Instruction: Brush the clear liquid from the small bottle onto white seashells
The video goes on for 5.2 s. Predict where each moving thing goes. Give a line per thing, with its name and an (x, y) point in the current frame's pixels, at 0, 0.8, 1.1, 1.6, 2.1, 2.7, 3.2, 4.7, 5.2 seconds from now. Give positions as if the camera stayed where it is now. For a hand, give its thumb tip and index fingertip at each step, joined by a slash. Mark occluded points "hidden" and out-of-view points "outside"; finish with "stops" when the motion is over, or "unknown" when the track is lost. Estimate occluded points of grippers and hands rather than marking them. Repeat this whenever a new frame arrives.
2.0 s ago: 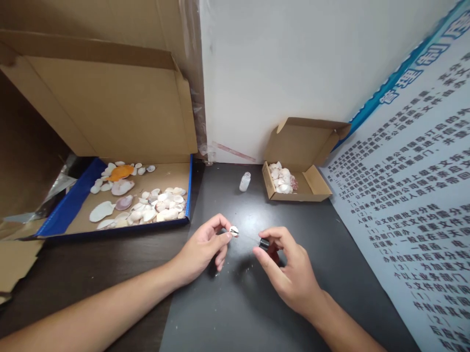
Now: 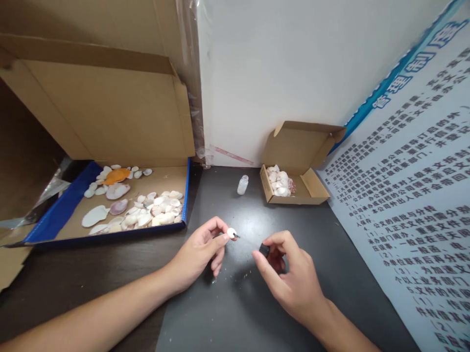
black bottle cap with brush: (263, 249) (263, 250) (262, 252) (260, 248) (262, 247) (262, 243) (263, 235) (265, 235) (268, 237)
left hand: (233, 232)/(227, 238) (233, 232)/(226, 236) (233, 235)/(222, 234) (234, 235)/(228, 230) (235, 237)/(229, 234) (235, 236)/(229, 235) (235, 238)/(229, 236) (237, 243)/(232, 240) (236, 243)/(231, 239)
right hand: (258, 249)/(266, 247) (257, 252)/(265, 248) (256, 255)/(265, 251) (257, 250)/(262, 247) (259, 249)/(260, 245) (259, 247)/(263, 243) (259, 239)/(261, 232) (269, 241)/(266, 236) (269, 243)/(266, 237)

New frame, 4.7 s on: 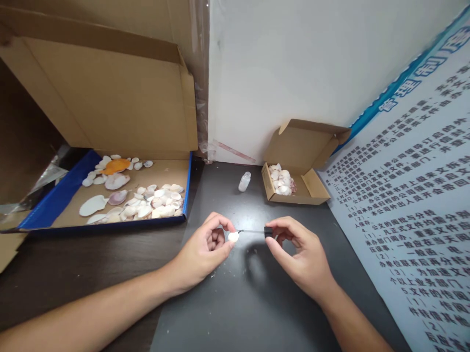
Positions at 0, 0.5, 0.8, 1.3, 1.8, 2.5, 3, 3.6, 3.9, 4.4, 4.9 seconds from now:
right hand: (271, 238)/(267, 233) (271, 241)/(268, 234) (271, 241)/(268, 233) (268, 248)/(269, 242) (269, 249)/(269, 242) (270, 244)/(271, 238) (268, 245)/(267, 239) (269, 245)/(269, 237) (271, 247)/(270, 239) (270, 246)/(268, 239) (273, 244)/(273, 241)

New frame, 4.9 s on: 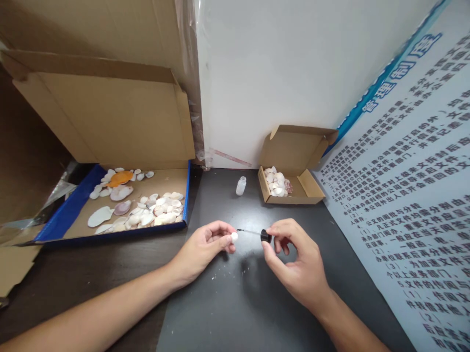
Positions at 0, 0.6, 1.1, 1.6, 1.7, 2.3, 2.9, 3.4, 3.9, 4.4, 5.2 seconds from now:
small white seashell: (234, 237) (234, 238) (231, 236) (231, 235) (231, 235) (229, 237) (229, 205) hidden hidden hidden hidden
black bottle cap with brush: (265, 236) (260, 240) (259, 240) (263, 236) (259, 243) (268, 237) (276, 223) (278, 224) (291, 219) (298, 228) (279, 225)
small clear bottle: (241, 186) (241, 186) (241, 186) (241, 186) (241, 186) (241, 186) (241, 186) (241, 186) (245, 196) (259, 228) (261, 230)
left hand: (238, 235)/(235, 236) (237, 236)/(233, 234) (237, 237)/(231, 234) (236, 238)/(231, 234) (237, 238)/(229, 234) (236, 241)/(226, 235) (231, 210)/(231, 196) (241, 194)/(240, 182) (251, 203)/(251, 199) (265, 234)/(266, 225) (264, 235)/(265, 226)
right hand: (268, 244)/(266, 241) (267, 245)/(265, 241) (264, 248)/(262, 243) (265, 246)/(263, 241) (265, 246)/(263, 241) (269, 244)/(268, 238) (277, 228)/(279, 222) (278, 229)/(280, 223) (293, 224)/(294, 216) (298, 232)/(299, 223) (279, 230)/(278, 223)

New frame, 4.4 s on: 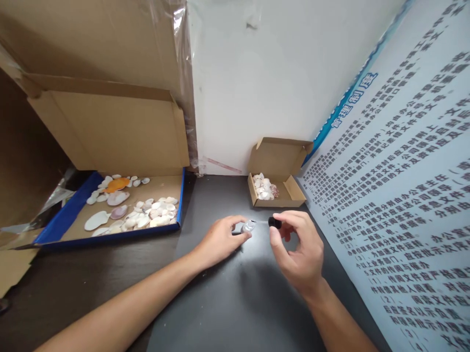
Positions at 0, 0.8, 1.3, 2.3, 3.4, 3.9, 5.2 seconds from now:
black bottle cap with brush: (274, 223) (261, 222) (264, 222) (276, 217) (267, 218) stops
left hand: (251, 233)/(252, 225) (251, 234)/(252, 227) (250, 234)/(250, 227) (247, 232)/(247, 226) (242, 231)/(242, 231) (243, 231)/(241, 231) (245, 230)/(240, 227)
right hand: (275, 227)/(274, 219) (261, 228)/(259, 220) (263, 225)/(265, 221) (276, 220)/(278, 215) (267, 220)/(262, 215) (268, 213)/(264, 212) (267, 212)/(264, 213)

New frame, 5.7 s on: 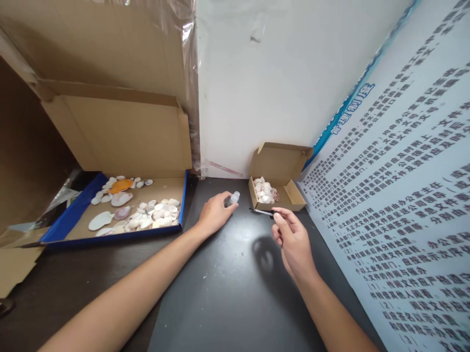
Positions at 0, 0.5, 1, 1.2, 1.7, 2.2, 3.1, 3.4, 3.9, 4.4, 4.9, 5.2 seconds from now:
small white seashell: hidden hidden (220, 215) (217, 239) (216, 237) (217, 237) (217, 234) (218, 236) (217, 238) (217, 237) (219, 241) (220, 241)
black bottle cap with brush: (272, 215) (270, 215) (265, 218) (254, 227) (245, 233) (242, 240) (241, 241) (242, 241) (247, 240) (247, 242) (249, 238) (246, 242)
left hand: (236, 205)/(234, 200) (235, 197)/(233, 192) (224, 219)/(229, 213) (221, 239)/(221, 229) (218, 238)/(215, 233) (218, 237)/(214, 232) (217, 237)/(213, 231) (218, 237)/(214, 231) (219, 237)/(215, 231) (219, 238)/(215, 232) (220, 241)/(218, 233) (221, 241)/(219, 234)
right hand: (274, 213)/(272, 210) (272, 215)/(267, 212) (269, 216)/(262, 215) (255, 225)/(251, 223) (244, 235)/(242, 232) (243, 247)/(237, 239) (245, 247)/(237, 240) (246, 247)/(237, 242) (247, 244)/(238, 239) (247, 249)/(237, 244) (249, 245)/(240, 239) (248, 246)/(239, 240)

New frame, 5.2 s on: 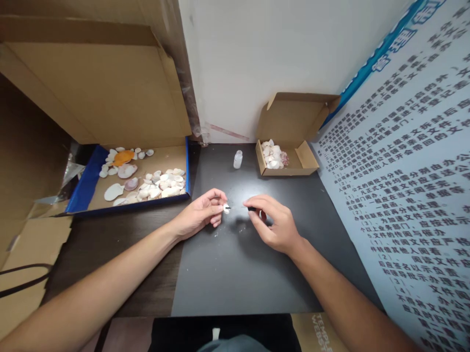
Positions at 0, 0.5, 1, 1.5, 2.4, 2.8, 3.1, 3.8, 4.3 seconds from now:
left hand: (227, 208)/(225, 201) (228, 209)/(226, 203) (228, 210)/(226, 203) (230, 212)/(221, 206) (229, 214)/(215, 211) (229, 211)/(211, 210) stops

